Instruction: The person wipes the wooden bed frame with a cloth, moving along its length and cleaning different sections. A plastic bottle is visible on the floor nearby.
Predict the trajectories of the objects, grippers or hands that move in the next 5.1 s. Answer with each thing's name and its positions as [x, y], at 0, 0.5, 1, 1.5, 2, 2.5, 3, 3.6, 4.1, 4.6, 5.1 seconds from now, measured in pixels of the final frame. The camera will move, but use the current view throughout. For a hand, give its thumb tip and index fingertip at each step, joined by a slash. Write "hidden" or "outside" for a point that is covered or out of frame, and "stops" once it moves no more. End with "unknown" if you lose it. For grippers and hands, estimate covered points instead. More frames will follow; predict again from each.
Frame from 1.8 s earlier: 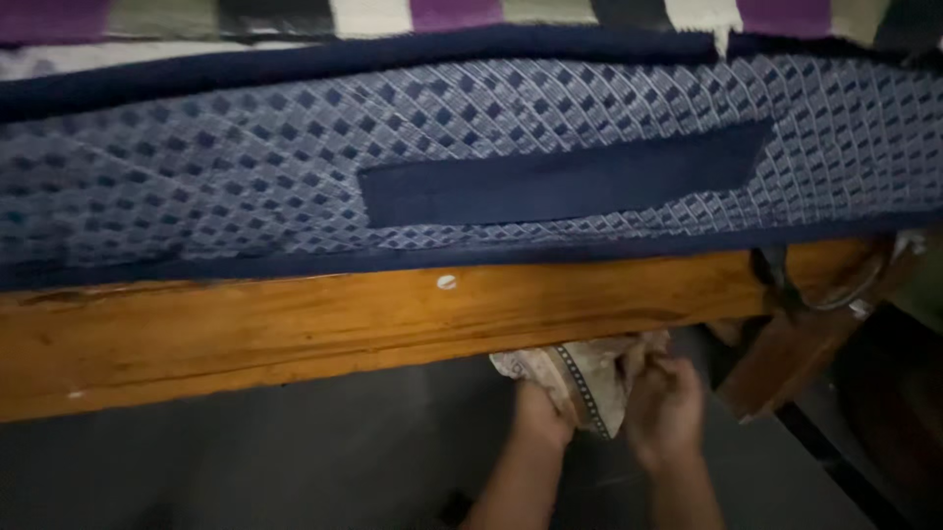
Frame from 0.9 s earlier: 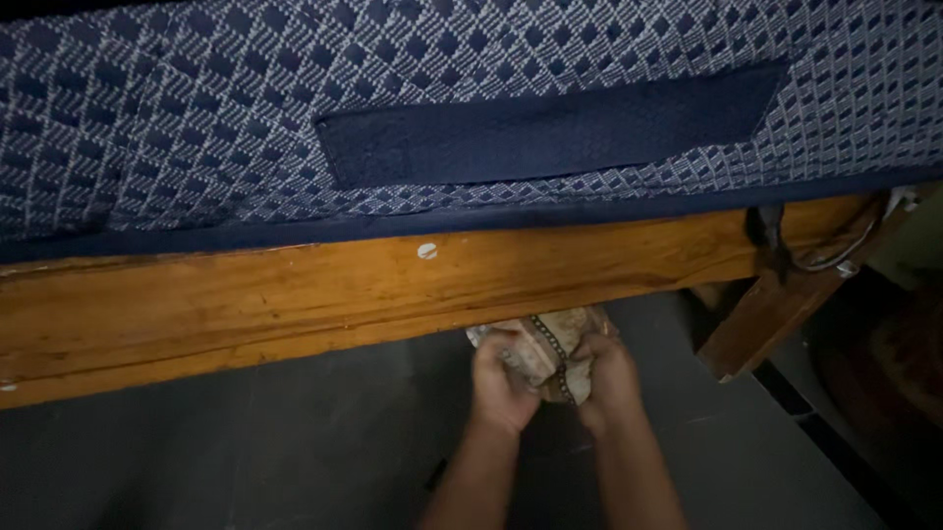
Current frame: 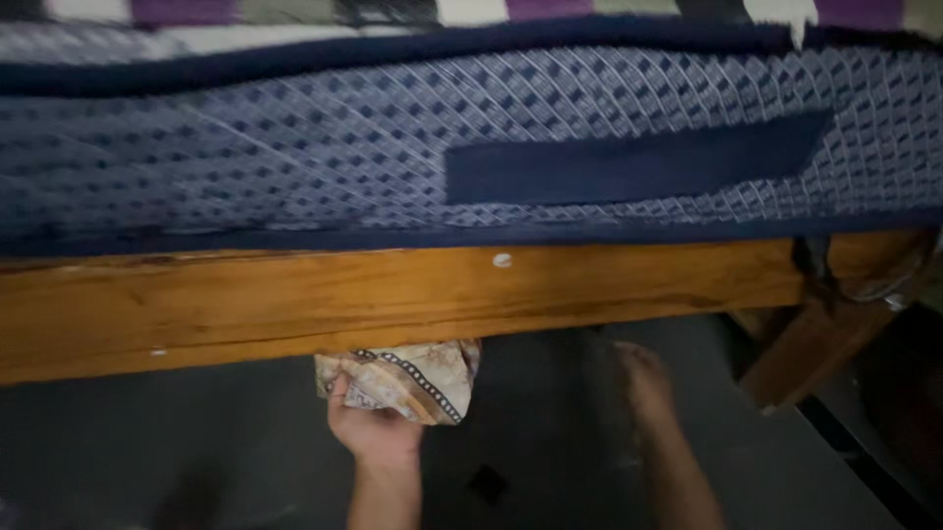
beige patterned cloth: [402, 378] [372, 378] [262, 393] [379, 392] [203, 405] [249, 396] [169, 410] [130, 402] [256, 433] [97, 415] [253, 416]
left hand: [342, 377]/[370, 337] [288, 365]/[324, 315] [166, 388]/[207, 331] [282, 371]/[326, 315] [97, 414]/[143, 344] [150, 379]/[207, 320] [62, 412]/[119, 350] [21, 410]/[64, 358] [180, 403]/[239, 361] [2, 431]/[39, 375] [169, 401]/[211, 361]
right hand: [626, 355]/[617, 349] [501, 385]/[502, 326] [440, 287]/[485, 223] [436, 297]/[488, 237] [476, 267]/[503, 250] [491, 275]/[520, 251] unknown

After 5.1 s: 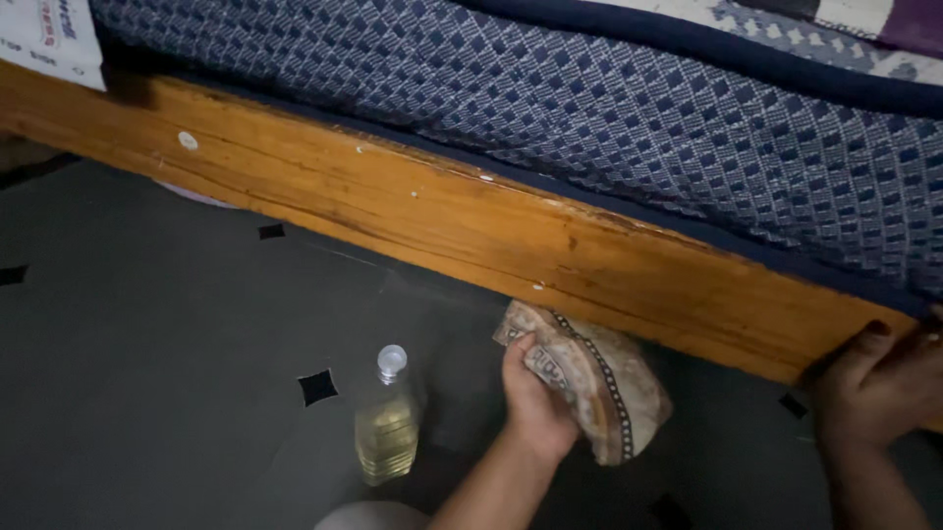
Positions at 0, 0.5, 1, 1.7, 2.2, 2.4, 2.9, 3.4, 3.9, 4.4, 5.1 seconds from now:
beige patterned cloth: [592, 377] [458, 315] [559, 358] [479, 329] [623, 410] [594, 396] [489, 328] [629, 409] [490, 331] [615, 397] [488, 333]
left hand: [524, 336]/[563, 316] [402, 304]/[428, 269] [500, 322]/[540, 300] [424, 303]/[459, 275] [567, 353]/[621, 345] [534, 343]/[588, 329] [432, 305]/[461, 277] [570, 359]/[628, 347] [437, 312]/[466, 281] [556, 349]/[610, 337] [433, 308]/[465, 279]
right hand: [874, 337]/[926, 316] [874, 326]/[942, 313] [874, 340]/[923, 327] [869, 333]/[924, 319] [871, 342]/[913, 335] [867, 344]/[922, 329] [878, 345]/[923, 330] [864, 344]/[898, 342] [875, 339]/[932, 324] [865, 334]/[913, 324] [876, 338]/[938, 322]

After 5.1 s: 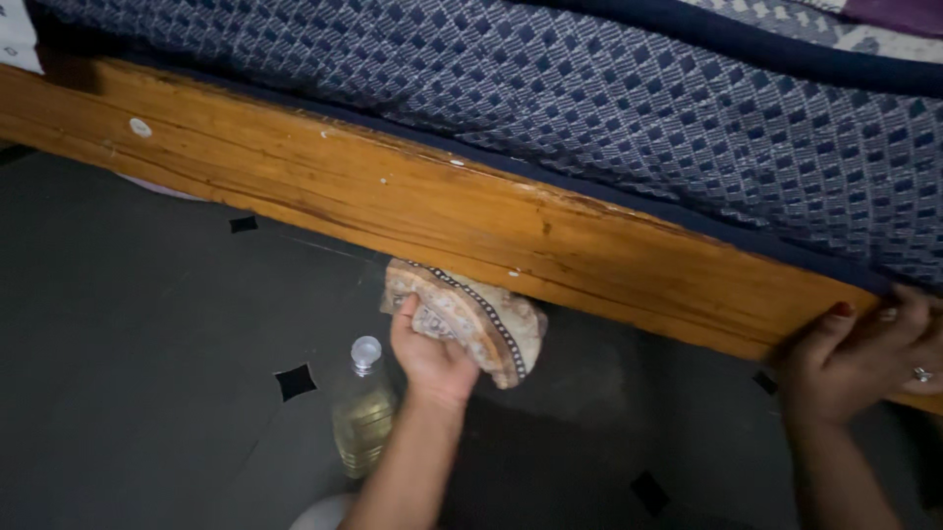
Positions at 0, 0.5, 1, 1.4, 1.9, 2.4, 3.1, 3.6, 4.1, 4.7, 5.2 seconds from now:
beige patterned cloth: [469, 317] [593, 377] [477, 314] [567, 353] [477, 312] [577, 360] [459, 306] [625, 398] [487, 226] [542, 257] [550, 315]
left hand: [412, 293]/[443, 262] [531, 330]/[581, 316] [417, 291]/[448, 263] [502, 313]/[548, 292] [418, 289]/[448, 258] [511, 320]/[561, 298] [404, 283]/[434, 256] [560, 336]/[612, 330] [538, 247]/[519, 196] [567, 287]/[588, 242] [575, 340]/[593, 319]
right hand: [842, 310]/[898, 293] [829, 310]/[882, 294] [835, 310]/[892, 295] [835, 310]/[874, 288] [852, 306]/[914, 278] [842, 308]/[885, 295] [841, 308]/[908, 288] [851, 314]/[906, 290] [850, 311]/[896, 287] [846, 305]/[895, 286] [850, 311]/[899, 300]

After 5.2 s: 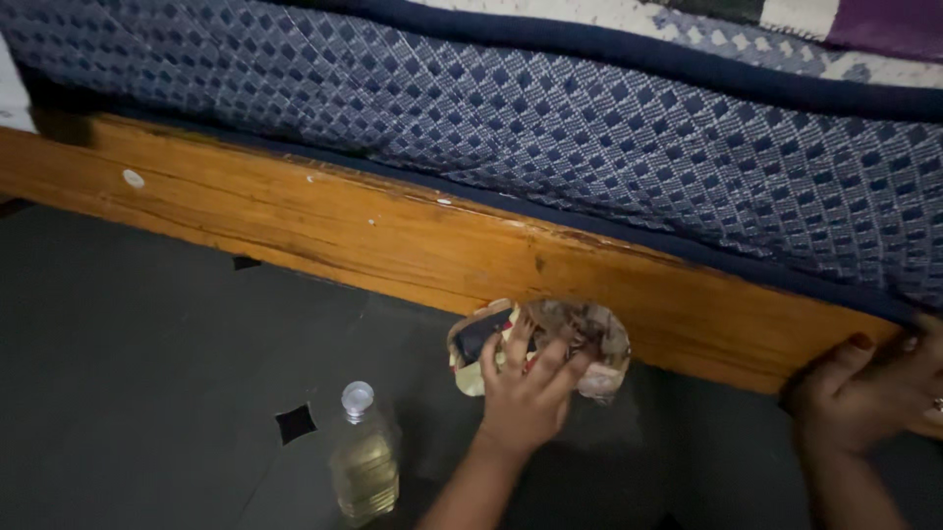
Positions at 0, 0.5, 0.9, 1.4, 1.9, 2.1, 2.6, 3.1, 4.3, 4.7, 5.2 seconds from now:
beige patterned cloth: [541, 347] [526, 296] [533, 365] [555, 400] [648, 296] [605, 350] [614, 312] [667, 284] [811, 360] [668, 341] [892, 405]
left hand: [569, 373]/[586, 351] [564, 318]/[578, 283] [555, 393]/[576, 354] [518, 368]/[530, 336] [487, 372]/[478, 316] [495, 376]/[486, 324] [515, 397]/[516, 343] [507, 385]/[507, 328] [507, 389]/[504, 331] [501, 391]/[495, 334] [500, 388]/[494, 331]
right hand: [860, 340]/[916, 326] [864, 358]/[914, 333] [770, 356]/[894, 346] [585, 385]/[591, 358] [582, 329]/[643, 265] [555, 377]/[569, 343] [573, 329]/[594, 287] [624, 296]/[645, 250] [783, 365]/[868, 355] [600, 356]/[653, 309] [889, 385]/outside

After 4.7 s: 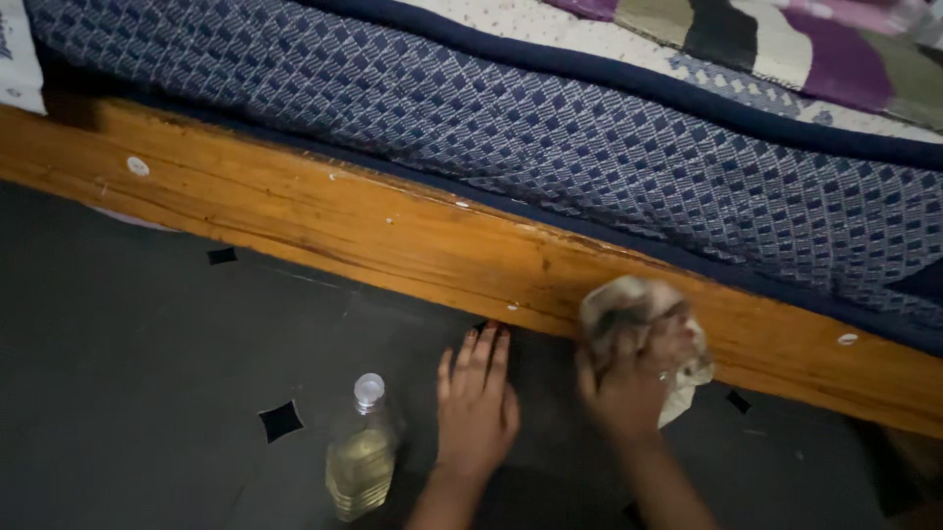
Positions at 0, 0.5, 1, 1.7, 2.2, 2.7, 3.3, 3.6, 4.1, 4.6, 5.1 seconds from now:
beige patterned cloth: [645, 342] [823, 396] [611, 309] [615, 323] [559, 264] [524, 247] [728, 314] [794, 354] [862, 408] [597, 292] [394, 219]
left hand: [502, 384]/[500, 331] [501, 382]/[498, 329] [505, 384]/[501, 333] [512, 387]/[513, 352] [495, 361]/[486, 330] [498, 375]/[493, 342] [500, 377]/[496, 344] [502, 385]/[499, 352] [507, 392]/[505, 358] [509, 390]/[504, 357] [521, 385]/[501, 349]
right hand: [584, 355]/[635, 313] [821, 379]/[907, 405] [551, 321]/[588, 276] [594, 339]/[599, 300] [508, 263]/[537, 217] [458, 224]/[484, 185] [671, 321]/[704, 276] [729, 360]/[765, 324] [863, 379]/outside [528, 296]/[549, 247] [322, 250]/[287, 210]

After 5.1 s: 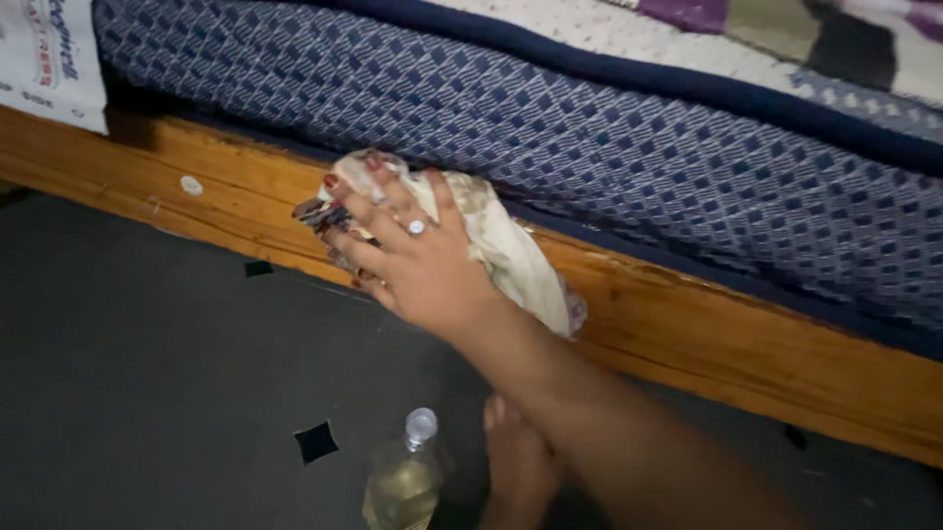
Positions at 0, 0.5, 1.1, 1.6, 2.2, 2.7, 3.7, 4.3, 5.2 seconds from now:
beige patterned cloth: [442, 243] [477, 298] [676, 379] [907, 430] outside [866, 427] outside [875, 437] outside
left hand: [570, 421]/[547, 380] [552, 425]/[539, 389] [550, 430]/[549, 397] [692, 310]/[707, 265] [701, 312]/[681, 269] [701, 308]/[674, 272] [690, 302]/[669, 271] [694, 302]/[671, 271] [667, 290]/[640, 267]
right hand: [367, 275]/[333, 234] [418, 329]/[397, 321] [625, 408]/[581, 384] [807, 451]/[797, 411] outside [772, 421]/[816, 389] [879, 425]/outside [802, 428]/[824, 400] [851, 415]/outside

